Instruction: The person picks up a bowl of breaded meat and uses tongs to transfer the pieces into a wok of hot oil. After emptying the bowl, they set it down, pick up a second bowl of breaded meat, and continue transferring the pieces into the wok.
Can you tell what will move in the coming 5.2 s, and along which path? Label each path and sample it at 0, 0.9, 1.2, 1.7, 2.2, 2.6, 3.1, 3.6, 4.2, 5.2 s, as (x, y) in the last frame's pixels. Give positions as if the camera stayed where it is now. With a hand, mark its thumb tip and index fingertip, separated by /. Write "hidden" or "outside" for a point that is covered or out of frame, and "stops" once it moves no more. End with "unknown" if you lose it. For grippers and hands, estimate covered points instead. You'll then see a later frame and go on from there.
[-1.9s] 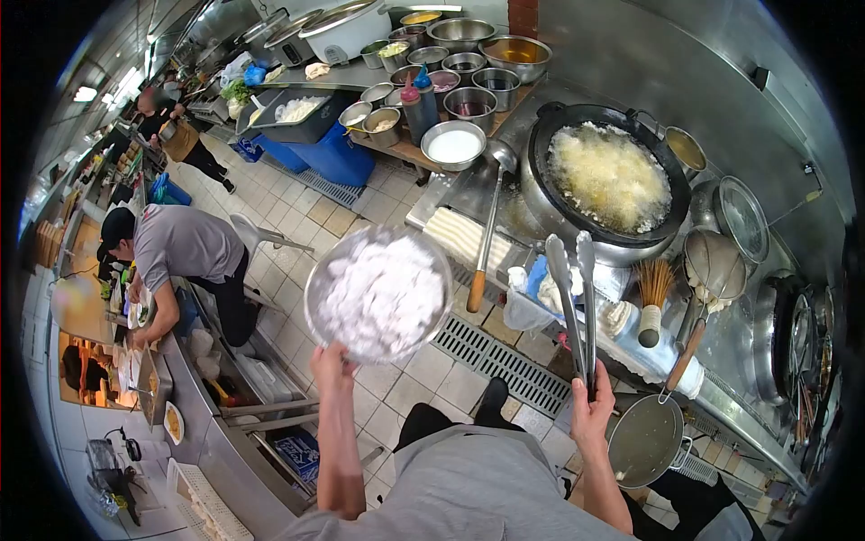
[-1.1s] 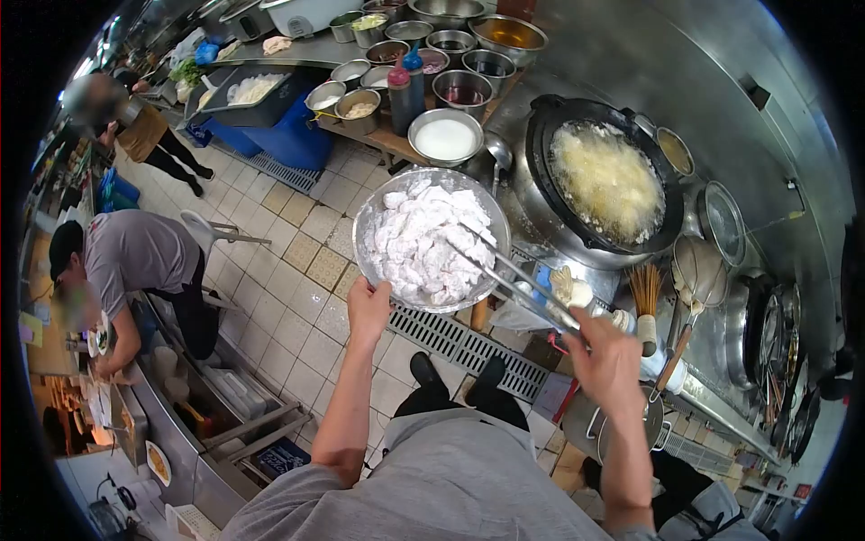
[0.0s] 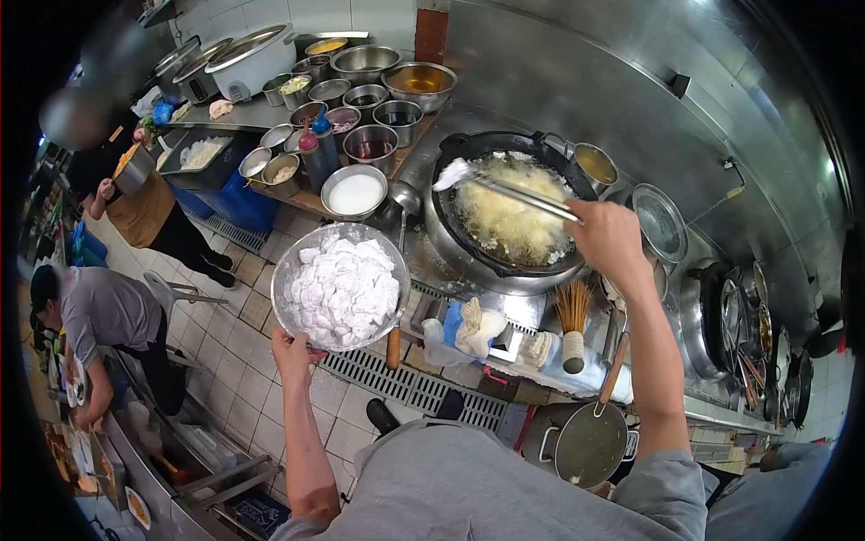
metal tongs: (516, 193) (414, 272) (417, 259) (523, 231) (453, 277) (419, 293) (541, 253) (442, 301) (380, 288) (478, 226)
breaded meat piece: hidden hidden (355, 254) (474, 214) hidden hidden hidden hidden hidden hidden
breaded meat piece: hidden hidden hidden hidden hidden (357, 292) (493, 236) hidden hidden hidden
right hand: (571, 222)/(572, 208) (475, 283)/(465, 258) (479, 272)/(472, 249) (566, 250)/(568, 237) (505, 294)/(501, 272) (484, 307)/(471, 283) (579, 272)/(579, 256) (499, 319)/(496, 295) (449, 301)/(435, 281) (529, 252)/(530, 233)

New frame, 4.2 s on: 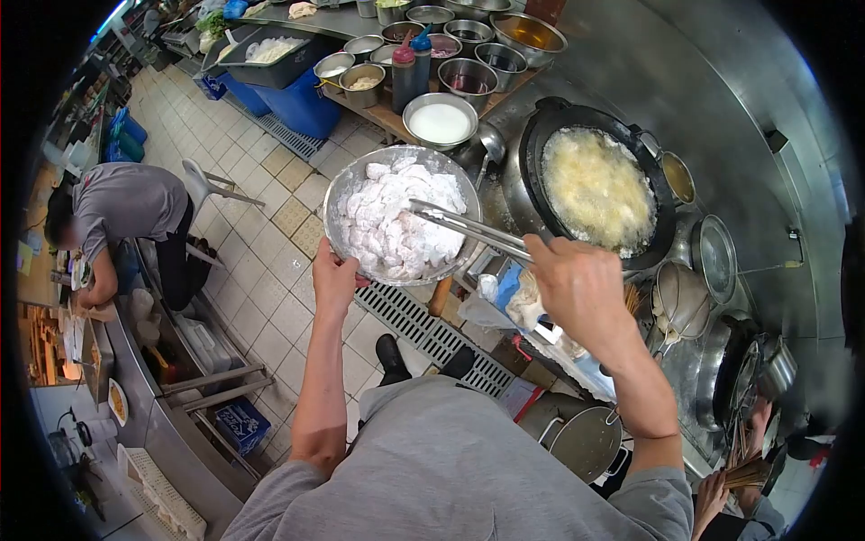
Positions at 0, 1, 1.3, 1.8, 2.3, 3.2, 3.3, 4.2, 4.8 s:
metal tongs: (473, 230) (583, 199) (468, 255) (449, 253) (607, 204) (501, 233) (479, 225) (658, 177) (503, 242)
breaded meat piece: hidden hidden hidden (382, 222) (555, 137) hidden hidden hidden hidden
right hand: (546, 269)/(537, 242) (628, 245)/(631, 225) (528, 296)/(529, 264) (510, 296)/(510, 272) (644, 267)/(649, 249) (555, 272)/(559, 248) (527, 264)/(533, 241) (667, 209)/(672, 208) (561, 281)/(563, 253)

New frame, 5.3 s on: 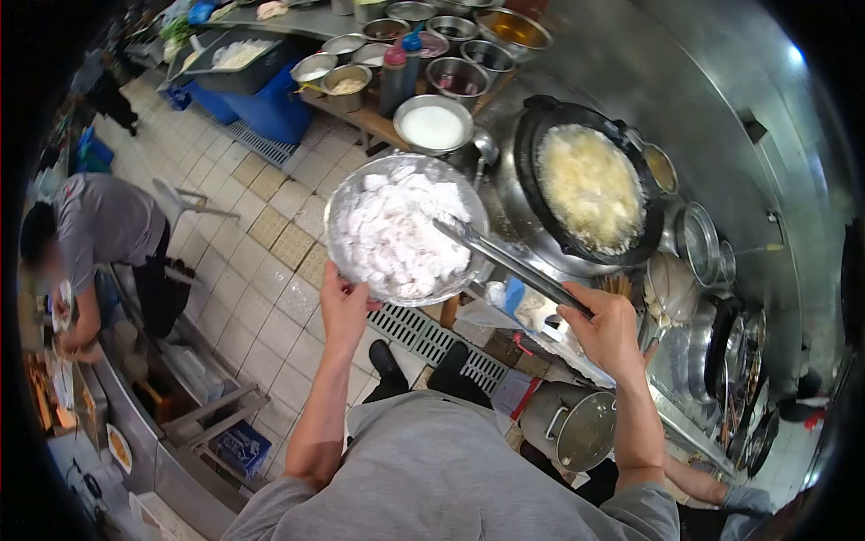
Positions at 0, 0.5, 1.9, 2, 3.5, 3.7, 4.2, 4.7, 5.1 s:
metal tongs: (511, 265) (658, 213) (588, 200) (598, 184) (621, 181) (571, 195) (515, 201) (622, 213) (512, 237)
breaded meat piece: hidden hidden (550, 143) (576, 146) hidden hidden hidden hidden hidden
right hand: (564, 311)/(565, 288) (664, 240)/(669, 241) (611, 245)/(617, 233) (618, 221)/(622, 218) (631, 211)/(637, 207) (606, 240)/(610, 229) (557, 244)/(561, 228) (636, 257)/(643, 247) (540, 275)/(545, 263)

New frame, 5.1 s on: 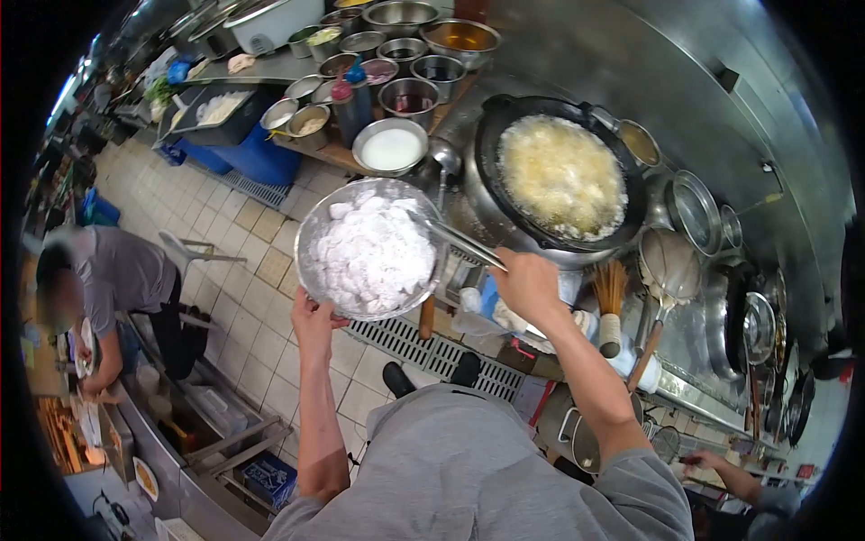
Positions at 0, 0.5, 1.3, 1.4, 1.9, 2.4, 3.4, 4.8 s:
metal tongs: (459, 239) (565, 215) (458, 266) (458, 262) (575, 241) (504, 267) (568, 231) (444, 251)
breaded meat piece: (409, 208) (525, 165) hidden hidden hidden hidden hidden hidden
right hand: (495, 272)/(500, 259) (591, 256)/(597, 245) (501, 298)/(507, 279) (500, 298)/(504, 279) (604, 283)/(608, 270) (542, 307)/(547, 286) (608, 291)/(614, 273) (490, 286)/(495, 264)

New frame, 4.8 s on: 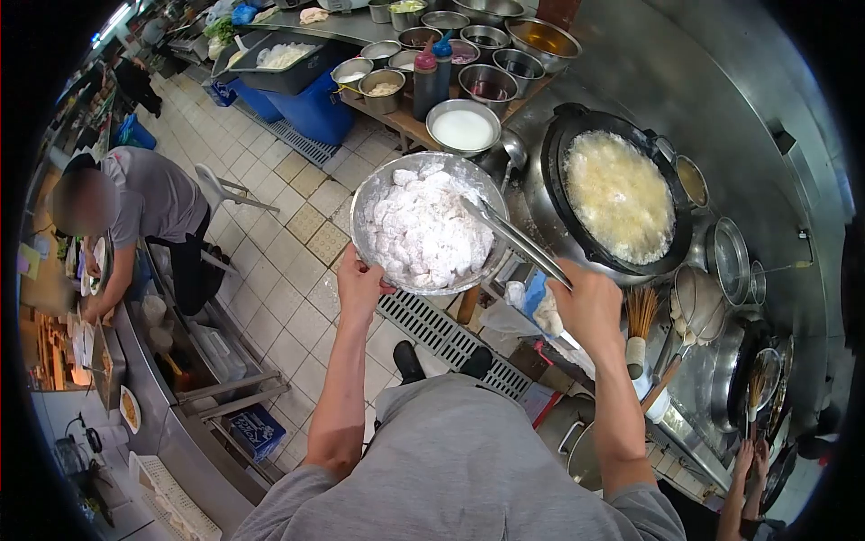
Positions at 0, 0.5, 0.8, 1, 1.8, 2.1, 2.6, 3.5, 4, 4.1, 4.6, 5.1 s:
steel bowl of breaded meat: (430, 223) (426, 224) (419, 226) (423, 225) (420, 228) (431, 224) (430, 224) (413, 228) (422, 227) (425, 225) (430, 223) (433, 223)
metal tongs: (515, 239) (644, 245) (660, 253) (621, 239) (502, 212) (593, 207) (645, 242) (503, 262) (510, 265) (501, 264) (494, 257) (662, 238)
right hand: (553, 283)/(560, 264) (661, 298)/(671, 285) (668, 296)/(677, 288) (645, 296)/(650, 283) (531, 249)/(535, 229) (620, 274)/(627, 263) (650, 298)/(650, 295) (538, 315)/(542, 301) (547, 315)/(558, 295) (545, 314)/(554, 290) (537, 305)/(542, 284) (670, 294)/(679, 284)

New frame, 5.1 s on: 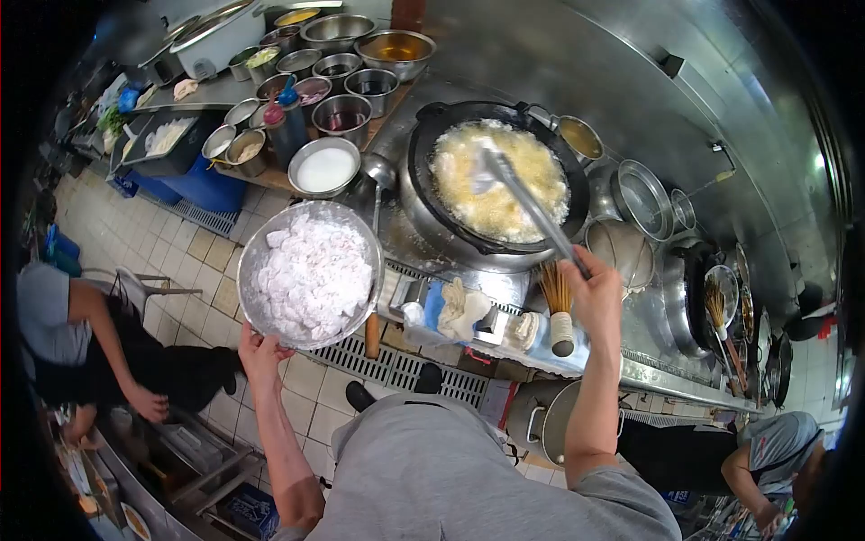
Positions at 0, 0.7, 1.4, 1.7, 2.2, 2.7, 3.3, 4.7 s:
metal tongs: (535, 212) (472, 225) (341, 280) (495, 163) (432, 211) (350, 296) (536, 157) (494, 184)
right hand: (562, 266)/(571, 252) (525, 263)/(527, 244) (401, 310)/(401, 284) (525, 195)/(531, 189) (486, 239)/(491, 221) (410, 313)/(405, 289) (558, 177)/(567, 171) (529, 229)/(540, 214)

